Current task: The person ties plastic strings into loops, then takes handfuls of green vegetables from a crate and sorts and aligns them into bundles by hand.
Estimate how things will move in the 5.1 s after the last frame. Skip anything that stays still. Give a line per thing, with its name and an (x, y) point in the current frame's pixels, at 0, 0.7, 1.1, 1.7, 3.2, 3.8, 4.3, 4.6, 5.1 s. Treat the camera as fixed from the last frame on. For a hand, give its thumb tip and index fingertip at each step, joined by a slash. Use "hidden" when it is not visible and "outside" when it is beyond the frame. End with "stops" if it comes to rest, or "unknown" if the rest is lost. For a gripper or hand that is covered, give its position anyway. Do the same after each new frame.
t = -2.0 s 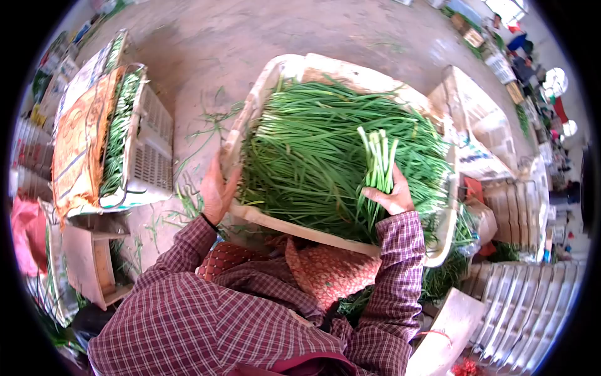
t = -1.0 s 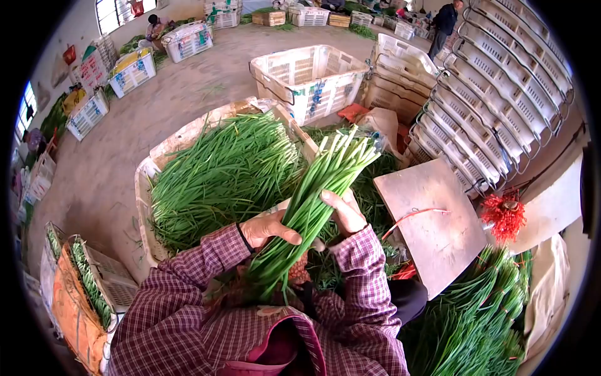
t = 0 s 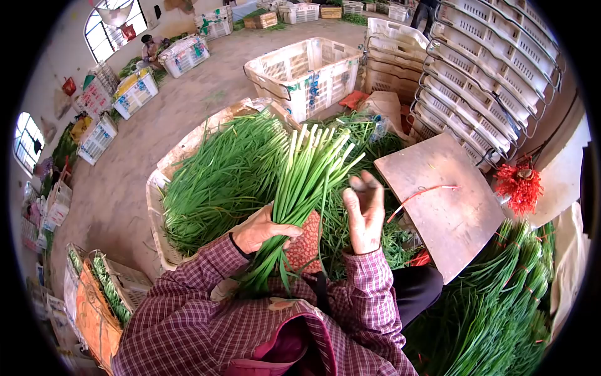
bunch of green chives: (293, 199) (281, 204) (290, 216) (293, 208) (290, 208) (291, 208) (277, 193) (308, 188) (332, 239)
left hand: (300, 234)/(306, 220) (278, 236)/(281, 229) (293, 244)/(299, 227) (285, 239)/(291, 230) (277, 242)/(290, 224) (279, 239)/(286, 227) (269, 222)/(271, 210) (314, 219)/(322, 210) (321, 227)/(339, 218)
right hand: (343, 193)/(360, 175) (401, 178)/(406, 172) (339, 188)/(344, 174) (384, 190)/(387, 184) (350, 197)/(359, 186) (364, 197)/(366, 193) (393, 200)/(401, 191) (384, 170)/(368, 150) (349, 190)/(361, 166)

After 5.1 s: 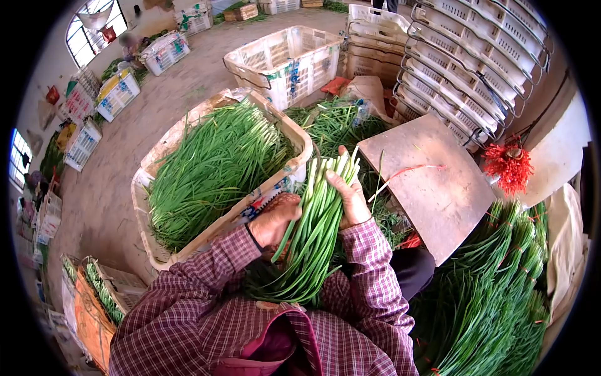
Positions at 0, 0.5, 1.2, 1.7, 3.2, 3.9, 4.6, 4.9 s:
bunch of green chives: (315, 224) (314, 226) (300, 202) (289, 139) (249, 88) (266, 74) (269, 77) (270, 78)
left hand: (302, 211)/(321, 202) (324, 185)/(334, 169) (316, 137)/(322, 134) (291, 89)/(288, 84) (178, 14)/(183, 17) outside/(198, 3) outside/(202, 2) outside/(210, 2)
right hand: (328, 172)/(341, 147) (326, 153)/(350, 117) (303, 160)/(332, 113) (278, 170)/(297, 146) (344, 176)/(337, 163) (302, 173)/(307, 146) (310, 141)/(317, 142) (327, 133)/(322, 147)

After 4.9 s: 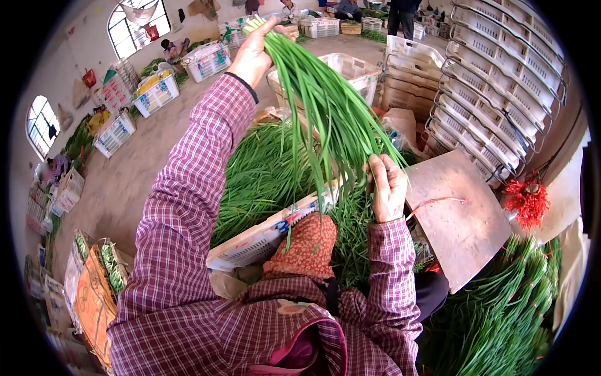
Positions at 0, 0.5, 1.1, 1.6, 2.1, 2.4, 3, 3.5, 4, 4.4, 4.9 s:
bunch of green chives: (324, 103) (288, 69) (310, 230) (308, 233) (307, 232) (312, 213) (315, 113) (315, 126) (319, 132) (322, 134) (316, 138)
left hand: (274, 17)/(276, 24) (305, 7)/(302, 9) (339, 287)/(342, 285) (335, 293)/(335, 289) (337, 294)/(335, 291) (357, 254)/(358, 251) (243, 23)/(246, 36) (249, 30)/(249, 43) (252, 31)/(255, 41) (261, 36)/(266, 42) (255, 36)/(256, 45)
right hand: (373, 158)/(367, 171) (373, 212)/(382, 193) (372, 247)/(371, 240) (335, 251)/(339, 251) (348, 203)/(350, 205) (390, 191)/(387, 184) (446, 212)/(443, 204) (428, 230)/(426, 232) (408, 220)/(413, 209) (408, 214)/(410, 209) (439, 213)/(437, 207)

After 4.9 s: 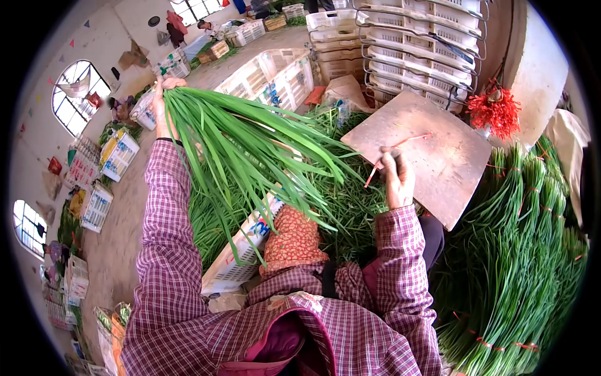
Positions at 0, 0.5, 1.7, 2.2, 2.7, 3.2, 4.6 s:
bunch of green chives: (244, 136) (293, 41) (426, 150) (411, 135) stops
left hand: (158, 76)/(161, 83) outside (326, 203)/(327, 201) (170, 261)/(160, 260) (177, 275)/(164, 278) (176, 274)/(163, 278) (154, 263)/(148, 259)
right hand: (387, 155)/(384, 150) (289, 81)/(333, 3) (414, 157)/(421, 129) (309, 147)/(304, 116) (186, 250)/(169, 231) (194, 254)/(180, 246) (187, 256)/(170, 253)

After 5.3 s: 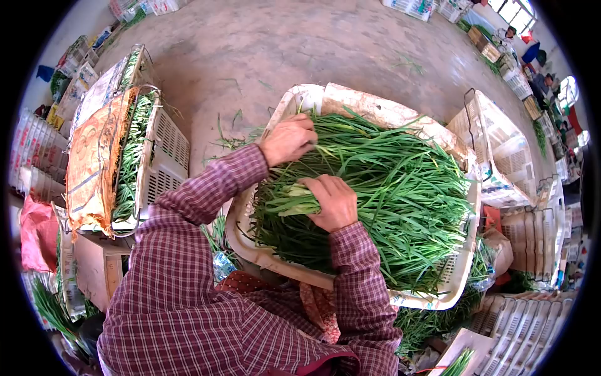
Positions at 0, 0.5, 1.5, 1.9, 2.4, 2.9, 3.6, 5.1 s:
bunch of green chives: (333, 199) (338, 182) (505, 322) outside outside (422, 363) (430, 364) (415, 357)
left hand: (312, 148)/(313, 144) (315, 136)/(323, 137) (347, 220)/(359, 183) (472, 372)/(465, 359) outside outside/(419, 356) outside/(414, 365) (389, 367)/(404, 352)
right hand: (306, 209)/(303, 182) (325, 182)/(349, 164) unknown

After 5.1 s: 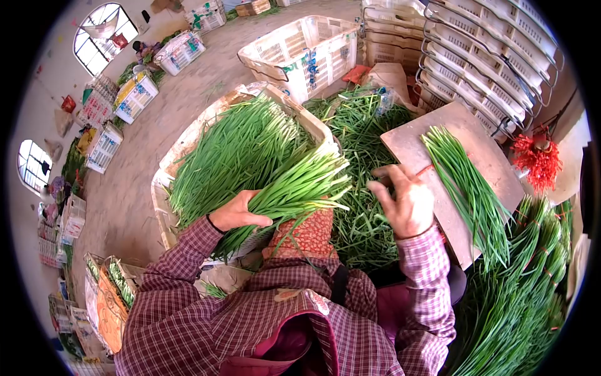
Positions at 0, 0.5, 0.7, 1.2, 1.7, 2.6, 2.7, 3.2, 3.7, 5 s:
bunch of green chives: (282, 196) (287, 197) (289, 199) (282, 196) (288, 198) (282, 189) (275, 190) (268, 193) (266, 188) (263, 189)
left hand: (271, 223)/(279, 205) (274, 224)/(279, 201) (276, 226)/(284, 202) (268, 220)/(271, 192) (274, 216)/(278, 185) (274, 205)/(281, 171) (270, 204)/(277, 170) (259, 200)/(290, 172) (246, 199)/(268, 163) (251, 191)/(283, 167)
right hand: (366, 187)/(382, 176) (389, 169)/(396, 170) (363, 168)/(367, 172) (448, 167)/(453, 169) (354, 182)/(364, 169) (399, 170)/(406, 172) (418, 169)/(426, 170) (335, 185)/(338, 174) (420, 168)/(424, 169) (327, 186)/(331, 176)

